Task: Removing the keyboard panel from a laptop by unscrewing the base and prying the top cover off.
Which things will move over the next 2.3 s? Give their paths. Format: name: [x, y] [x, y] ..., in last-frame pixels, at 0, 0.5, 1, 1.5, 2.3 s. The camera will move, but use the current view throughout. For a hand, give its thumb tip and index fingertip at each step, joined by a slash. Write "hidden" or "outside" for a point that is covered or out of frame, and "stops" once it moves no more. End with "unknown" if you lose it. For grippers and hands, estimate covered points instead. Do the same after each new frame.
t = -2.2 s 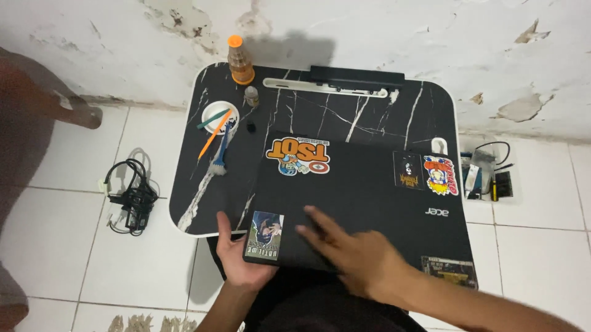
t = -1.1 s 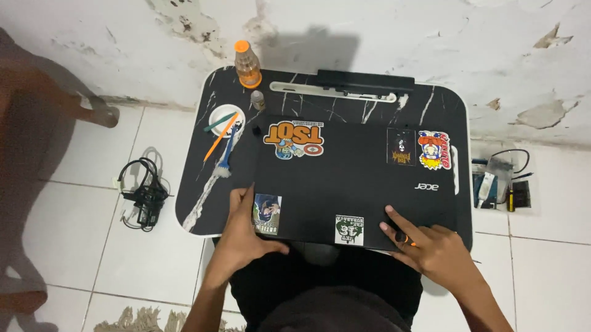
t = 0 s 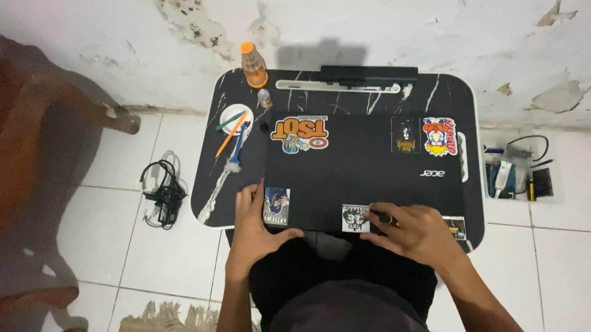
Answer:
orange and black screwdriver: [387, 219] [377, 218] [378, 223] [380, 236] [383, 247]
left hand: [304, 234]/[267, 176] [300, 233]/[262, 188] [301, 235]/[263, 186] [302, 234]/[263, 180] [300, 233]/[266, 177]
right hand: [372, 226]/[375, 223] [361, 242]/[352, 208] [359, 237]/[354, 217] [359, 232]/[371, 231] [376, 231]/[408, 253]

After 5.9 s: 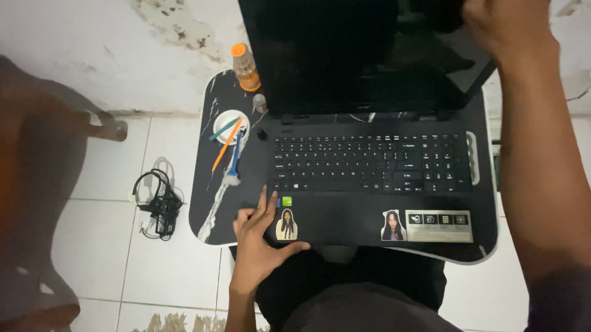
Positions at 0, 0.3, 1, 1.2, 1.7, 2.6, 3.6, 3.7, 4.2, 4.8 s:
orange and black screwdriver: hidden outside [524, 163] [513, 162] [496, 152] hidden [485, 155] stops
left hand: [310, 245]/[276, 191] [308, 245]/[278, 192] [464, 164]/[461, 129] [460, 143]/[428, 114] [455, 117]/[417, 124] [441, 117]/[414, 129] [409, 123]/[384, 126] [410, 122]/[385, 126] [364, 146]/[345, 137] [303, 155]/[286, 144]

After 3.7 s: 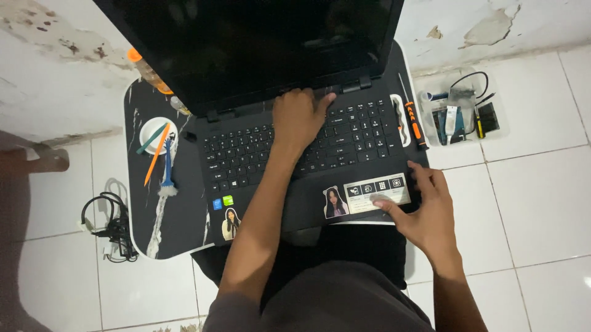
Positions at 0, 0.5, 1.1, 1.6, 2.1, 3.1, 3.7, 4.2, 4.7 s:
small blue brush: [167, 172] [167, 172] [167, 172] [167, 172] [167, 172] [167, 172] [244, 155] [327, 138] [417, 155]
left hand: [333, 96]/[314, 104] [291, 130]/[272, 125] [226, 153]/[206, 145] [254, 241]/[206, 214] [244, 238]/[206, 216] [261, 240]/[202, 211] [264, 242]/[206, 210] [260, 239]/[202, 212] [266, 238]/[202, 207]
right hand: [376, 202]/[410, 164] [377, 208]/[409, 160] [306, 159]/[305, 130] [229, 125]/[249, 112] [224, 115]/[248, 118] [205, 159]/[201, 149] [169, 177]/[163, 176] [333, 147]/[334, 136] [416, 162]/[416, 167]

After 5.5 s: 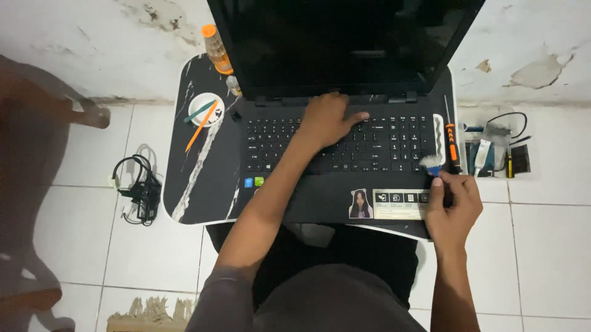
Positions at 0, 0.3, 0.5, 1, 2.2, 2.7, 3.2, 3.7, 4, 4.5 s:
small blue brush: [434, 172] [434, 171] [435, 170] [414, 171] [234, 169] stops
green plastic pry tool: [199, 112] [199, 112] [199, 112] [199, 112] [203, 103] [337, 143] [491, 209] [480, 195] stops
left hand: [368, 115]/[343, 118] [372, 115]/[348, 113] [370, 114]/[347, 113] [213, 113]/[200, 110] [190, 111]/[192, 107] [321, 140]/[337, 134] [444, 142]/[444, 120] [458, 164]/[447, 158] [463, 168]/[452, 163] [469, 167]/[452, 163]
right hand: [439, 179]/[438, 173] [438, 179]/[439, 172] [437, 178]/[438, 172] [414, 179]/[416, 171] [280, 208]/[273, 197] [364, 200]/[374, 172] [493, 203]/[492, 206] [480, 189]/[475, 193] [477, 190]/[472, 194] [474, 187]/[475, 196]

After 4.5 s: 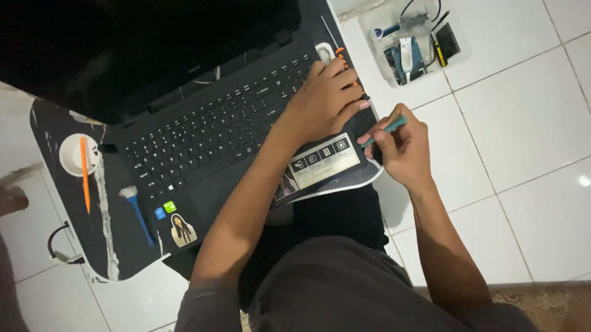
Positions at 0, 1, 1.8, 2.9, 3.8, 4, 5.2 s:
green plastic pry tool: [383, 132] [389, 150] [374, 186] [346, 209] [326, 229] [304, 234] [260, 251]
left hand: [367, 103]/[351, 104] [355, 109]/[349, 110] [366, 154]/[361, 153] [199, 216]/[184, 210] [219, 240]/[153, 223] [218, 239]/[153, 223] [214, 239]/[149, 224]
right hand: [374, 127]/[382, 133] [382, 141]/[383, 147] [365, 175]/[371, 173] [351, 186]/[341, 191] [324, 204]/[321, 208] [313, 206]/[307, 210] [269, 217]/[266, 229]

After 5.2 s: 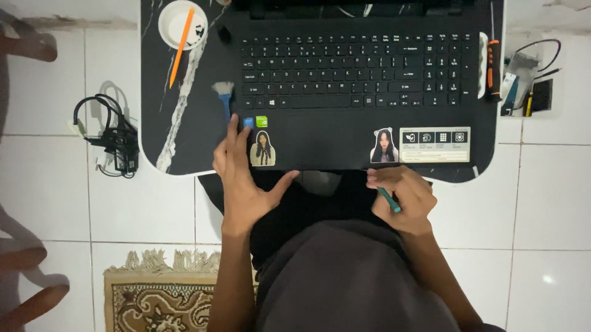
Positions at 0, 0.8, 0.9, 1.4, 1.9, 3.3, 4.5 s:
green plastic pry tool: [387, 197] [367, 185] [366, 184] [363, 169] [297, 174] [494, 201] [528, 173]
left hand: [298, 171]/[249, 125] [298, 170]/[247, 125] [297, 170]/[245, 127] [291, 174]/[215, 125] [292, 172]/[219, 131] [298, 177]/[241, 142] [298, 175]/[247, 145]
right hand: [380, 172]/[365, 183] [349, 168]/[350, 173] [352, 170]/[353, 170] [345, 166]/[349, 169] [306, 174]/[308, 176] [478, 179]/[473, 187] [478, 169]/[514, 184]

